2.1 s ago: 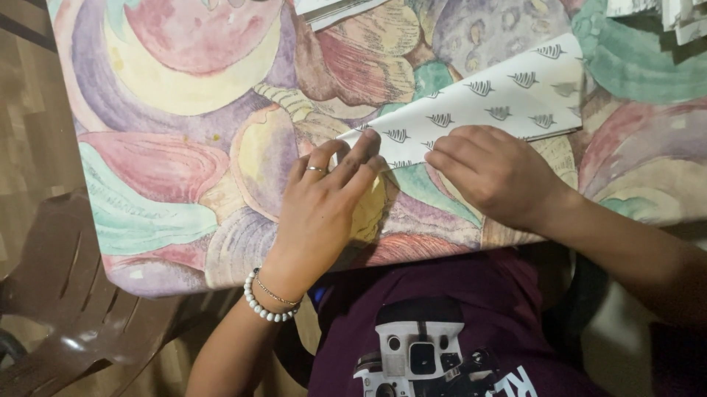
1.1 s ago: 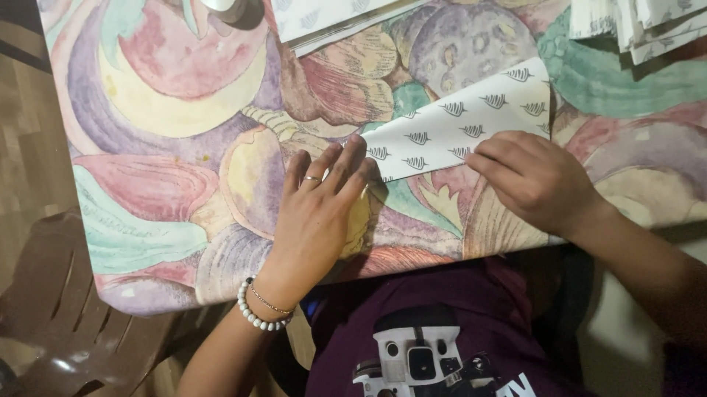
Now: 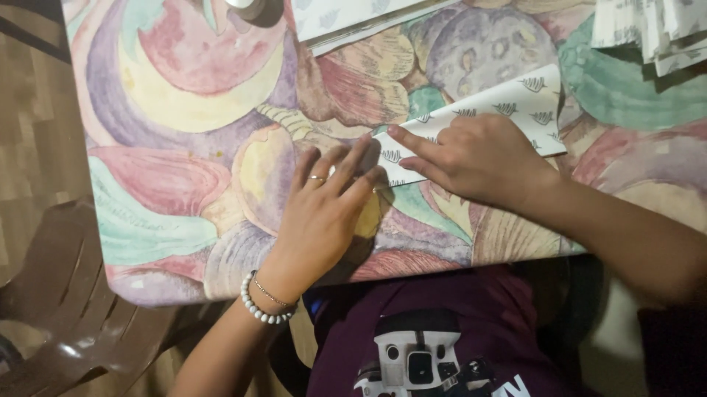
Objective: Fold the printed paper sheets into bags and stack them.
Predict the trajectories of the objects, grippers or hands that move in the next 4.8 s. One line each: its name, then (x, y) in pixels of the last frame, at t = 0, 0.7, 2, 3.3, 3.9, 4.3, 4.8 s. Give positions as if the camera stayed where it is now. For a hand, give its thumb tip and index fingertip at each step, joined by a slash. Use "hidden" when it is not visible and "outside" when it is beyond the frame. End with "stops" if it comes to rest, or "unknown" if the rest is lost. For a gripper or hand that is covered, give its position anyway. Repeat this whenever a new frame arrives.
folded leaf-print paper bag: (464, 132) (478, 126) (473, 132) (447, 124) (457, 119) stops
left hand: (361, 190)/(377, 174) (362, 192)/(400, 161) (365, 193)/(390, 171) (377, 201)/(407, 161) (381, 182)/(395, 171) (371, 185)/(384, 179) (375, 184)/(384, 177)
right hand: (409, 166)/(390, 128) (424, 182)/(412, 173) (492, 174)/(477, 167) (517, 128)/(518, 128) (542, 148)/(526, 140) (541, 154)/(529, 145) (490, 165)/(476, 126)

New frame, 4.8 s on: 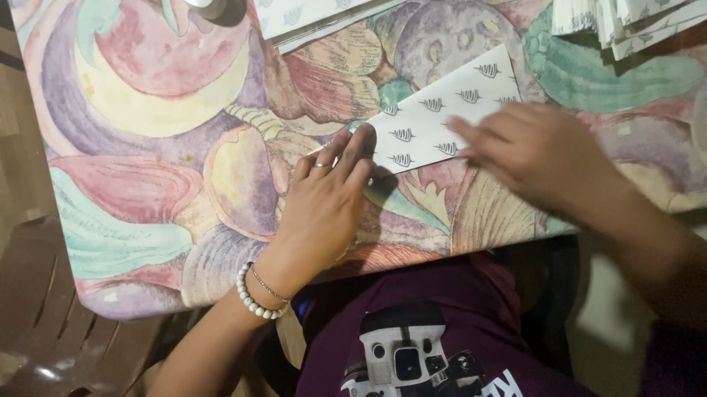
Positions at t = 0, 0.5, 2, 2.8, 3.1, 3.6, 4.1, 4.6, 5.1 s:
left hand: (354, 189)/(362, 180) (354, 190)/(366, 181) (357, 189)/(373, 180) (334, 199)/(405, 158) (346, 203)/(408, 166) (348, 197)/(391, 154) (338, 205)/(407, 163) (348, 194)/(388, 148) (350, 198)/(367, 145)
right hand: (465, 164)/(449, 126) (458, 94)/(459, 98) (506, 146)/(492, 143) (498, 85)/(495, 59) (471, 112)/(487, 104) (420, 168)/(406, 118) (492, 80)/(491, 59) (484, 166)/(461, 143) (455, 100)/(451, 93)

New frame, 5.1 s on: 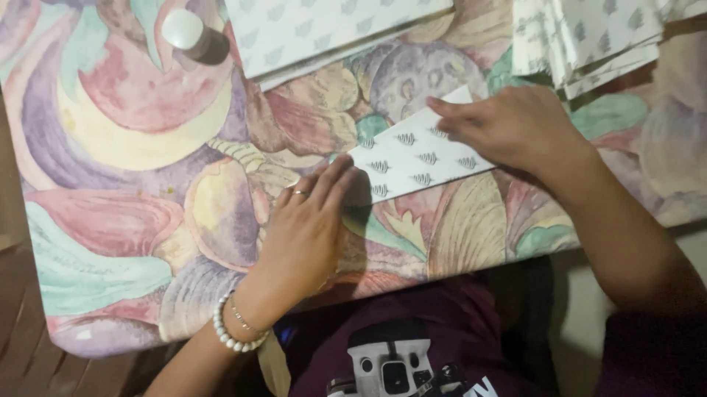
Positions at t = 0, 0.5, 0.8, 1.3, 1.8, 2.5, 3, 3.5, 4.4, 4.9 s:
folded leaf-print paper bag: (407, 154) (418, 159) (416, 158) (423, 155) (543, 21) outside stops
leaf-print paper sheet with logo: (331, 22) (331, 22) (331, 22) (331, 22) (331, 22) (331, 22) outside outside outside outside
left hand: (337, 218)/(352, 168) (352, 220)/(343, 176) (348, 209)/(342, 188) (345, 204)/(336, 178) (276, 145)/(242, 89) (253, 113)/(255, 51) (231, 67)/(243, 5) (295, 62)/(303, 46) (307, 43)/(302, 49) (217, 14)/(253, 45)
right hand: (434, 126)/(430, 119) (447, 121)/(459, 98) (456, 112)/(452, 95) (474, 97)/(464, 89) (642, 19)/outside (425, 54)/(420, 23) (359, 43)/(349, 41) (378, 3)/outside (349, 59)/(349, 44) (394, 36)/outside

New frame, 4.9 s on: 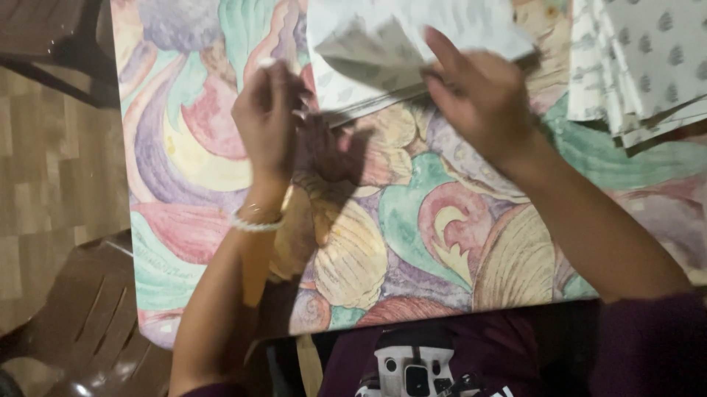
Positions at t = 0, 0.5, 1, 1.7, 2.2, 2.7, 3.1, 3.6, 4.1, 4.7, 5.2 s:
leaf-print paper sheet with logo: (414, 33) (430, 158) (420, 147) (389, 98) (391, 91) (395, 98) (398, 99) (395, 102) (392, 100) (381, 102) (359, 122)
left hand: (277, 64)/(304, 86) (355, 134)/(354, 128) (302, 115)/(299, 82) (282, 112)/(281, 98) (284, 110)/(291, 102) (282, 115)/(290, 101) (277, 108)/(286, 94) (272, 105)/(287, 104) (269, 114)/(283, 107) (270, 123)/(271, 106) (269, 125)/(276, 111)
right hand: (430, 78)/(426, 48) (411, 224)/(403, 181) (499, 81)/(550, 15) (478, 103)/(550, 17) (475, 103)/(542, 19) (473, 103)/(526, 30) (474, 103)/(528, 32) (472, 108)/(490, 75) (472, 106)/(499, 67) (474, 119)/(474, 94) (431, 41)/(459, 81)

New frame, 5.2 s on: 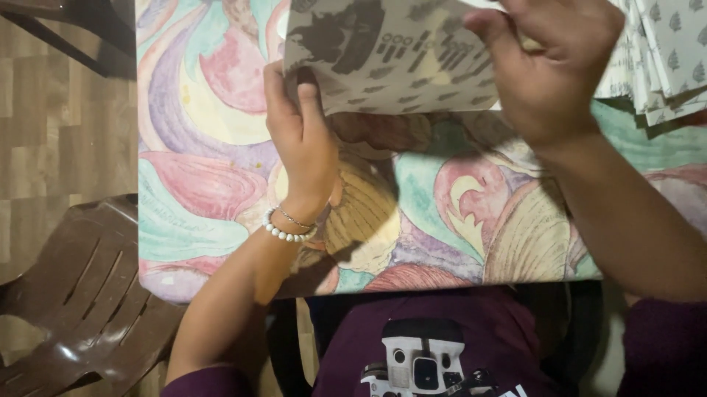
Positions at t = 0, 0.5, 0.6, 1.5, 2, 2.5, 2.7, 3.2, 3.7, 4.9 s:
leaf-print paper sheet with logo: (409, 55) (410, 95) (424, 150) (414, 178) (414, 179) (415, 181) (416, 181) (419, 183) (413, 188) (401, 193)
left hand: (303, 78)/(309, 67) (326, 137)/(309, 120) (328, 167)/(310, 139) (344, 112)/(355, 117) (334, 114)/(354, 119) (331, 115)/(355, 119) (343, 116)/(357, 123) (334, 114)/(347, 123) (336, 128)/(344, 135) (342, 150)/(346, 147)
right hand: (466, 7)/(488, 51) (453, 24)/(456, 29) (441, 70)/(438, 72) (403, 118)/(401, 113) (404, 119)/(402, 114) (407, 120)/(406, 115) (408, 121)/(407, 116) (434, 126)/(425, 119) (436, 136)/(417, 129) (428, 143)/(383, 131)

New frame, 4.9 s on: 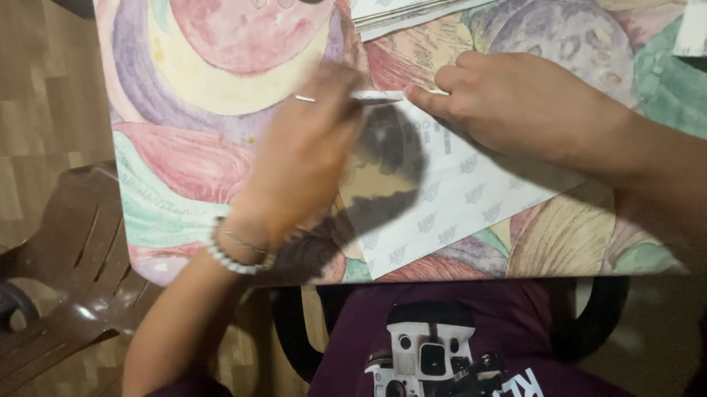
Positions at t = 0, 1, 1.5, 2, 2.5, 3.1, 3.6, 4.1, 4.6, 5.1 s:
leaf-print paper sheet with logo: (431, 168) (446, 159) (450, 157) (442, 157) (450, 158) (447, 159) (447, 163) (447, 164) (451, 163) (453, 167)
left hand: (362, 114)/(366, 110) (380, 127)/(417, 81) (390, 119)/(437, 73) (388, 131)/(435, 83) (400, 132)/(447, 86) (404, 145)/(443, 90) (432, 144)/(447, 101) (418, 151)/(479, 87) (444, 143)/(491, 87) (436, 138)/(491, 88)
right hand: (467, 104)/(411, 88) (525, 93)/(456, 70) (522, 93)/(451, 75) (564, 92)/(532, 69) (570, 93)/(514, 78) (569, 95)/(527, 75) (541, 96)/(537, 90) (570, 107)/(530, 91) (571, 108)/(509, 91) (628, 117)/(606, 92)

